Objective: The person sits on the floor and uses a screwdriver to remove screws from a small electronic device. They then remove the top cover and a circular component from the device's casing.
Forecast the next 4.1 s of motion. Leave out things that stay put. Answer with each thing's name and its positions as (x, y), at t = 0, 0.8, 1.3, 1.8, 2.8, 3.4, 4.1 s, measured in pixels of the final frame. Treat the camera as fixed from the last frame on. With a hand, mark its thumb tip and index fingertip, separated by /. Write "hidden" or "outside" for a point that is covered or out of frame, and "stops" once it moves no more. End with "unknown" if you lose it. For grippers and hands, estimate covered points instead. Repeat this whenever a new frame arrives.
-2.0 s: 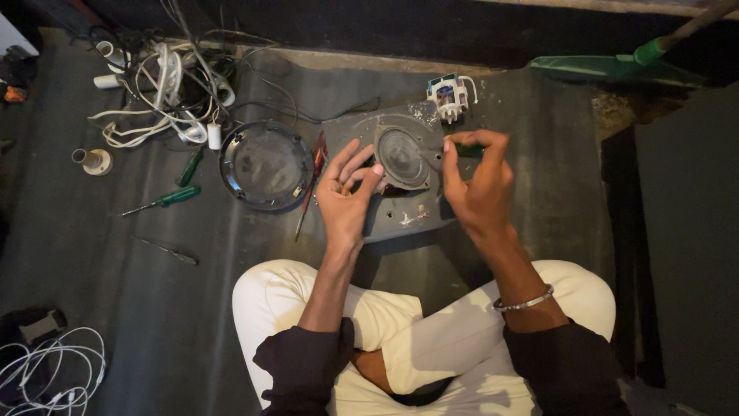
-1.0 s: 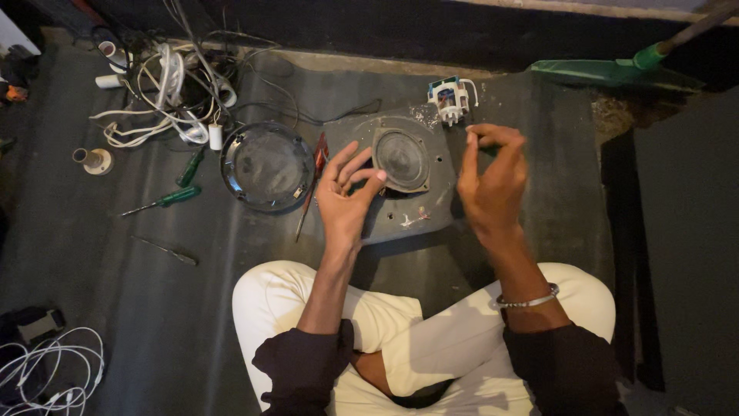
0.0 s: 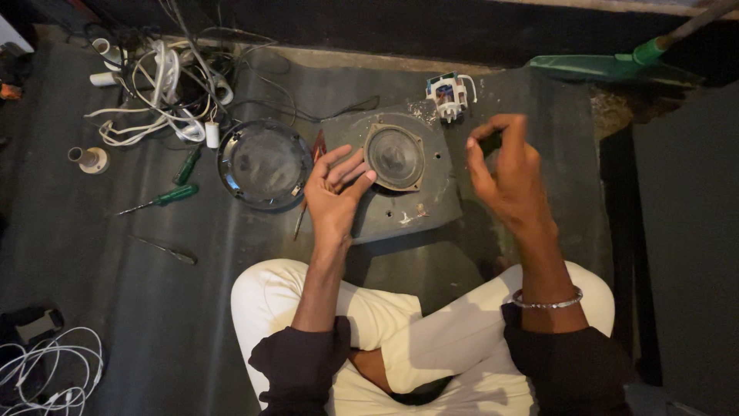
green-handled screwdriver: (487, 146) (495, 140) (500, 136) (503, 133) (477, 153) (461, 163) (456, 184)
small round speaker driver: (394, 157) (393, 156) (395, 162) (369, 145) (345, 132) (391, 141) (397, 151)
left hand: (373, 177)/(349, 149) (373, 179)/(350, 149) (381, 181)/(366, 159) (338, 165)/(341, 148) (315, 157)/(316, 134) (346, 187)/(362, 159) (364, 182)/(381, 178)
right hand: (467, 143)/(485, 129) (455, 155)/(471, 136) (497, 125)/(526, 114) (510, 119)/(542, 103) (482, 123)/(496, 106) (438, 148)/(427, 140) (437, 156)/(424, 132)

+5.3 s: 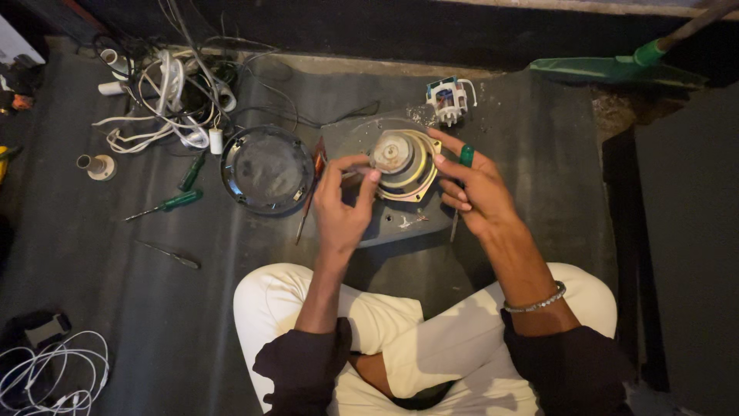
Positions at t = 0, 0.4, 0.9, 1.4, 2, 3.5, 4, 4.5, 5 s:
green-handled screwdriver: (461, 185) (469, 182) (474, 179) (464, 185) (457, 179) (463, 155) (462, 157) (464, 150) (481, 140)
small round speaker driver: (402, 162) (409, 159) (418, 149) (406, 157) (372, 143) (305, 189) (292, 196) stops
left hand: (371, 174)/(360, 162) (314, 162)/(310, 165) (320, 173)/(317, 164) (367, 183)/(370, 177) (342, 166)/(343, 164) (303, 188)/(307, 183) (351, 173)/(340, 157) (367, 174)/(370, 192) (353, 168)/(360, 171)
right hand: (438, 160)/(430, 135) (448, 155)/(439, 131) (457, 150)/(449, 129) (446, 153)/(431, 144) (453, 147)/(435, 137) (491, 125)/(456, 128) (489, 128)/(456, 124) (490, 127)/(465, 118) (517, 121)/(488, 111)

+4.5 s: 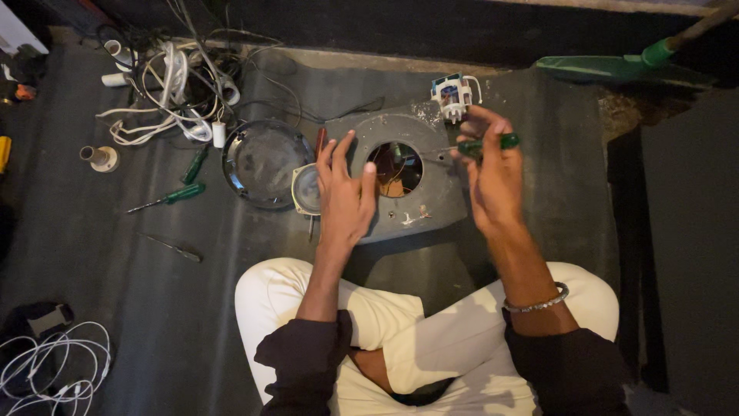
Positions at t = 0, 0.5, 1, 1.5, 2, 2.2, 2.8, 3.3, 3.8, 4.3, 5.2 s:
green-handled screwdriver: (471, 147) (488, 137) (509, 136) (481, 146) (464, 153) (464, 154) (471, 173) (475, 151) (473, 152) stops
left hand: (373, 170)/(375, 188) (359, 163)/(366, 167) (362, 166)/(374, 181) (324, 165)/(326, 161) (329, 162)/(340, 156) (328, 164)/(339, 155) (327, 167)/(330, 149) (318, 166)/(323, 166) (319, 165)/(320, 166) (320, 163)/(319, 155) (318, 160)/(317, 155)
right hand: (498, 124)/(472, 115) (525, 118)/(496, 108) (556, 122)/(517, 114) (464, 132)/(461, 130) (450, 143)/(441, 162) (451, 145)/(441, 166) (472, 128)/(456, 147) (460, 137)/(454, 147) (457, 135)/(448, 158) (457, 135)/(445, 152) (452, 139)/(442, 146)

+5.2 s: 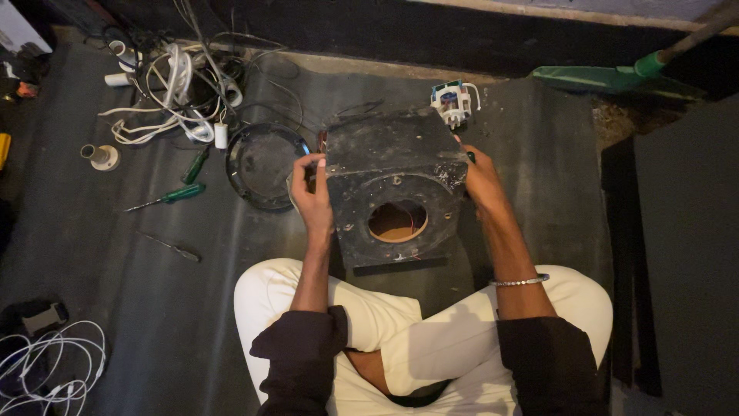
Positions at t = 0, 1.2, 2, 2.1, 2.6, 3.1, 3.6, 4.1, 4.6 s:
green-handled screwdriver: (471, 158) (469, 173) hidden hidden hidden hidden (482, 189) (485, 188) (503, 188)
gray speaker box with round hole: (395, 187) (395, 179) (412, 195) (414, 195) (413, 186) (413, 177) (411, 178) (392, 169) (385, 173)
left hand: (323, 163)/(321, 158) (321, 158)/(325, 142) (344, 165)/(342, 152) (343, 171)/(342, 154) (346, 171)/(341, 149) (364, 202)/(342, 146) (370, 250)/(345, 152) (348, 174)/(327, 129) (305, 167)/(317, 127)
right hand: (455, 146)/(445, 152) (462, 134)/(453, 160) (464, 147)/(452, 165) (467, 146)/(454, 165) (471, 142)/(454, 154) (471, 142)/(459, 161) (470, 148)/(458, 168) (472, 141)/(463, 161) (493, 141)/(473, 155)

